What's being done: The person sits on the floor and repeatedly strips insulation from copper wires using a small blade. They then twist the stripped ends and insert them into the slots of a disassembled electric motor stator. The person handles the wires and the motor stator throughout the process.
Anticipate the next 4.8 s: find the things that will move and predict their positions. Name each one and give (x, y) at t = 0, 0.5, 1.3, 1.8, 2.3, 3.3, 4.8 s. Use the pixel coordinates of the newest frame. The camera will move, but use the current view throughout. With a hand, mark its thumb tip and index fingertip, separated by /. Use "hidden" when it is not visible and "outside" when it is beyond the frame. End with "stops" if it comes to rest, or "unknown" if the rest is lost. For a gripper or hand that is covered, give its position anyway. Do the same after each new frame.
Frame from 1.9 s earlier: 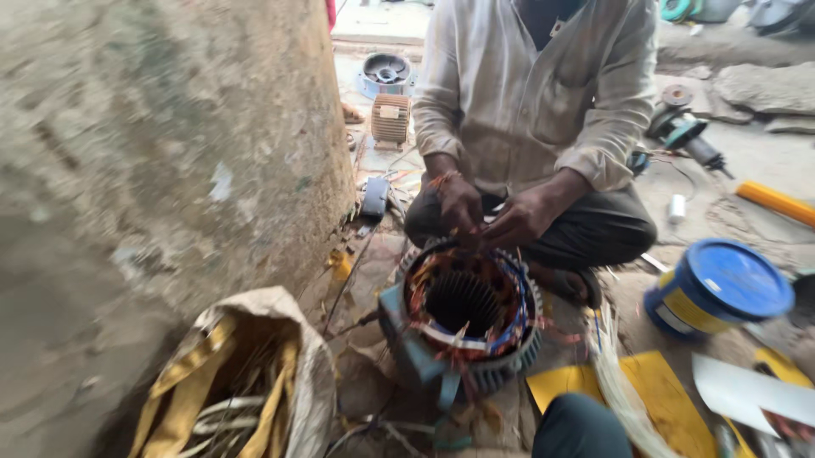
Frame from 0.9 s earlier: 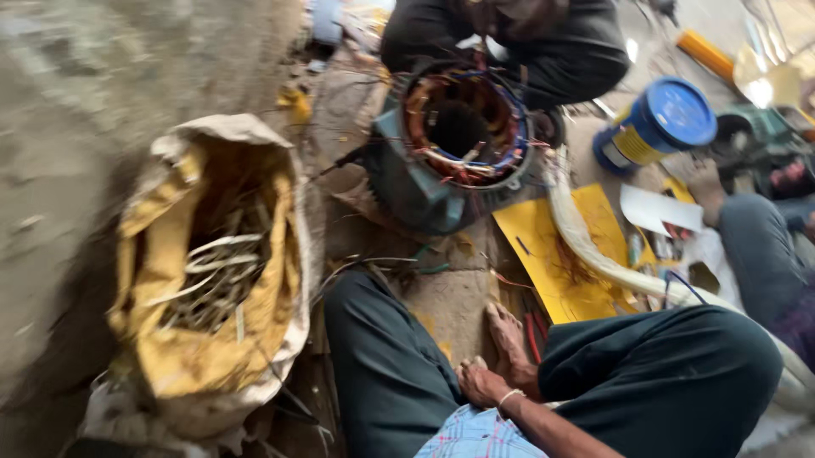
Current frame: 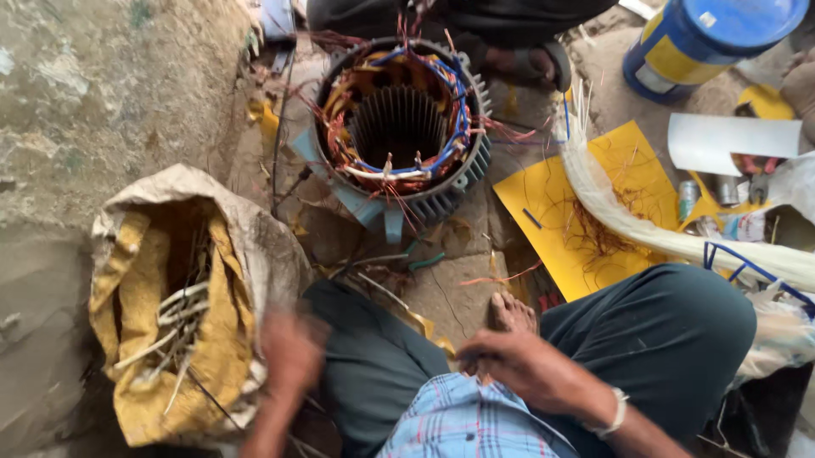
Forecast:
small dark blade: hidden (561, 229) (514, 241) (420, 207) (464, 160) (419, 239) (392, 236)
long copper lead wire: (399, 204) (399, 204) (399, 204) (399, 204) (399, 204) (389, 229) (343, 302)
left hand: (323, 316)/(314, 291) (391, 233)/(382, 219) (384, 236)/(374, 217) (382, 252)/(367, 233) (376, 285)/(367, 270) (397, 249)/(405, 237) (358, 343)/(365, 343)
right hand: (480, 367)/(461, 355) (560, 243)/(564, 222) (504, 249)/(501, 238) (405, 205)/(409, 199) (444, 155)/(448, 150) (402, 236)/(408, 236) (381, 237)/(373, 228)

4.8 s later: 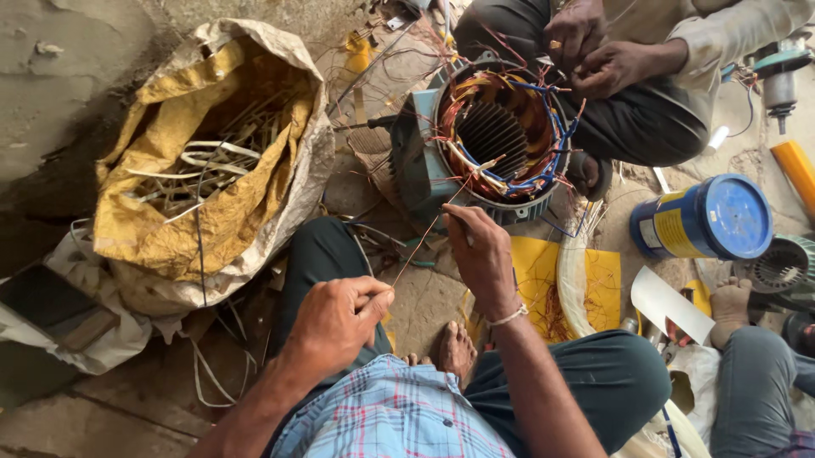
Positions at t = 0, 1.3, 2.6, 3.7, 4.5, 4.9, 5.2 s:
small dark blade: (460, 224) (492, 242) (458, 227) (480, 234) (486, 229) (489, 226) hidden
long copper lead wire: (415, 251) (419, 251) (411, 260) (422, 258) (400, 245) (433, 253) (420, 281)
left hand: (392, 294)/(388, 298) (389, 313)/(386, 315) (383, 310)/(382, 312) (388, 328)/(396, 330) (364, 315)/(374, 316) (398, 331)/(398, 330) (400, 344)/(398, 341)
right hand: (449, 219)/(448, 207) (471, 234)/(468, 227) (434, 253)/(425, 235) (468, 244)/(466, 226) (380, 301)/(365, 282) (479, 239)/(473, 226) (444, 269)/(436, 265)

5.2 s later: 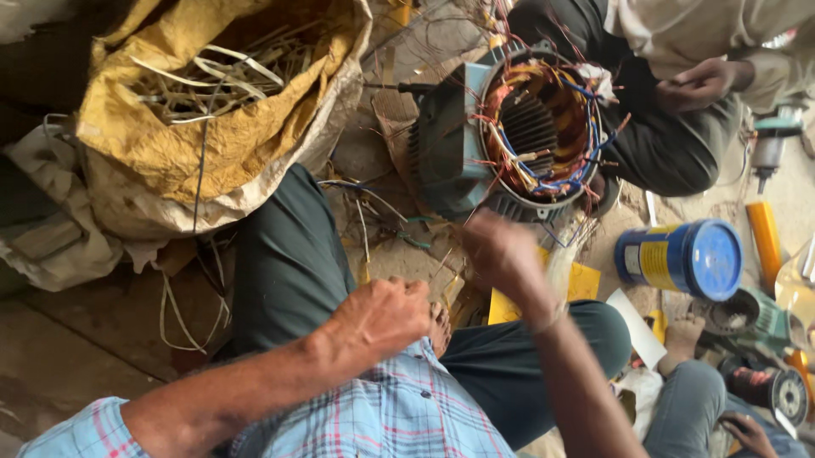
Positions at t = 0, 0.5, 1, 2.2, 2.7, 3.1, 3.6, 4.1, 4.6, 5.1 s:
long copper lead wire: (446, 257) (451, 229) (440, 233) (416, 217) (444, 207) (441, 200) (417, 206) (418, 220) (420, 224) (426, 228)
left hand: (403, 317)/(401, 313) (383, 301)/(384, 302) (380, 290)/(394, 296) (361, 269)/(349, 275) (358, 255)/(382, 263) (330, 255)/(357, 252) (337, 264)/(350, 266) (357, 274)/(369, 280) (369, 279)/(376, 278) (371, 286)/(374, 268)
right hand: (464, 250)/(456, 244) (443, 282)/(432, 260) (441, 286)/(423, 275) (436, 249)/(438, 228) (482, 216)/(488, 197) (394, 261)/(398, 236) (444, 234)/(443, 216) (436, 228)/(433, 204) (457, 214)/(456, 196) (457, 214)/(447, 200)

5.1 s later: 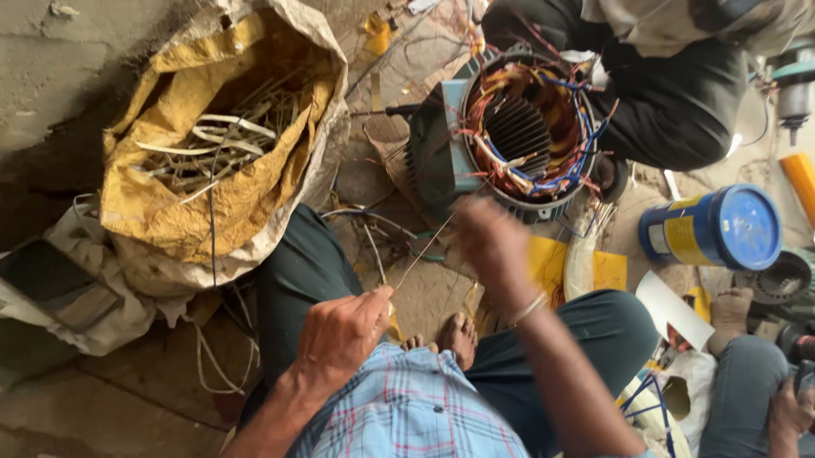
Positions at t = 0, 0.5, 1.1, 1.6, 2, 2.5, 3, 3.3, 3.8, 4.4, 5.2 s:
small dark blade: (494, 232) (505, 251) (504, 262) (529, 233) (496, 274) (458, 322) hidden hidden hidden hidden hidden
long copper lead wire: (429, 244) (419, 234) (421, 217) (509, 274) (475, 240) (461, 249) (453, 252) (433, 265) (416, 237) (443, 227) (437, 236)
left hand: (384, 309)/(385, 291) (366, 269)/(381, 258) (348, 248)/(366, 231) (491, 363)/(489, 367) (463, 357)/(454, 362) (442, 352)/(452, 352) (435, 335)/(433, 325) (430, 329)/(429, 318) (341, 280)/(356, 276) (351, 278)/(362, 275) (370, 264)/(386, 267)
right hand: (458, 226)/(446, 215) (494, 252)/(485, 238) (485, 262)/(480, 249) (518, 240)/(512, 223) (474, 293)/(463, 279) (461, 310)/(443, 294) (455, 307)/(440, 292) (456, 258)/(446, 254) (444, 238)/(440, 210) (422, 286)/(409, 259) (412, 307)/(388, 277)

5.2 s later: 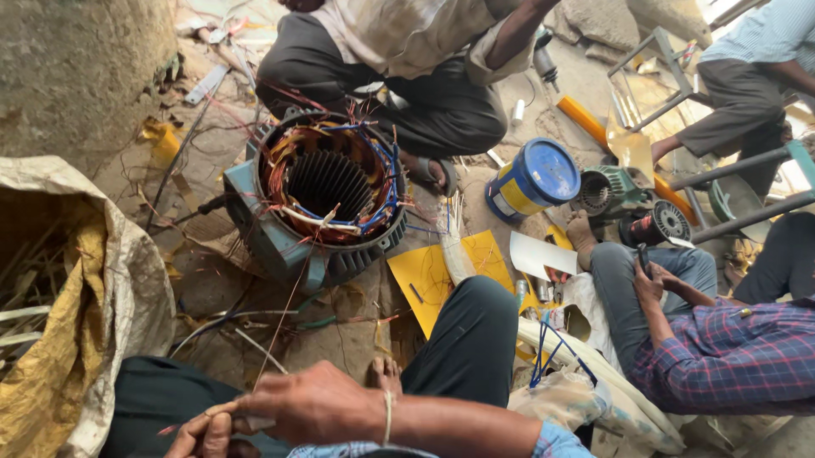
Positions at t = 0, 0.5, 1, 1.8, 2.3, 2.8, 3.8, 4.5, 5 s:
small dark blade: hidden (283, 375) (318, 324) hidden hidden hidden hidden hidden hidden
long copper lead wire: (283, 317) (276, 323) (279, 327) (303, 330) (296, 338) (292, 341) (282, 334) (267, 334) (285, 330)
left hand: (218, 387)/(246, 374) (251, 411)/(254, 395) (278, 417)/(267, 424) (311, 421)/(299, 436) (295, 426)/(284, 436) (286, 427)/(276, 445) (251, 413)/(274, 439) (242, 411)/(259, 434) (258, 421)/(261, 422)
right hand: (285, 404)/(243, 390) (277, 391)/(255, 377) (313, 333)/(296, 318) (327, 395)/(301, 386) (321, 401)/(298, 393) (332, 384)/(310, 374) (326, 389)/(293, 373) (294, 352)/(269, 340) (285, 402)/(253, 388)

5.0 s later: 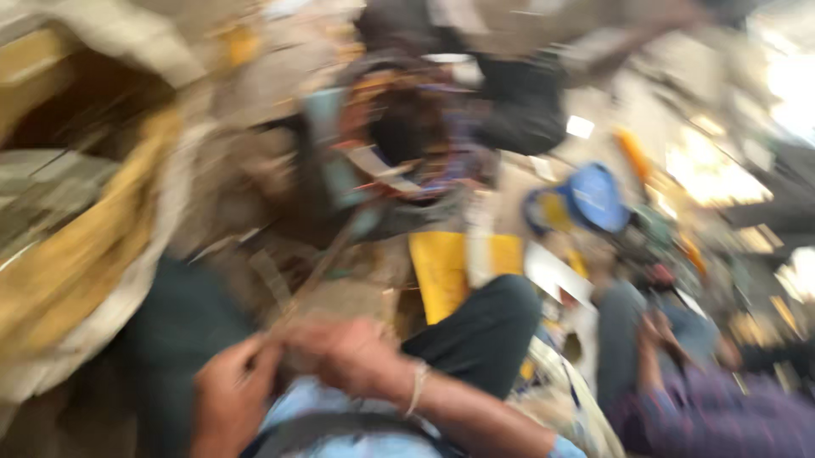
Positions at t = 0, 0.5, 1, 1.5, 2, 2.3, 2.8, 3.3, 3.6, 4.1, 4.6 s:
small dark blade: hidden hidden (438, 256) (434, 241) (415, 242) (403, 243) (393, 236) (376, 250) (365, 260) (346, 276) (390, 271)
long copper lead wire: (323, 265) (335, 263) (351, 262) (401, 263) (374, 255) (362, 278) (345, 280) (319, 252) (314, 250) (308, 254) (336, 265)
right hand: (311, 332)/(286, 310) (325, 317)/(305, 288) (414, 260)/(408, 245) (420, 243)/(412, 226) (391, 279)/(376, 269) (390, 259)/(379, 240) (381, 256)/(364, 236) (362, 238)/(355, 214) (320, 294)/(306, 269) (328, 289)/(313, 267) (372, 271)/(364, 254)

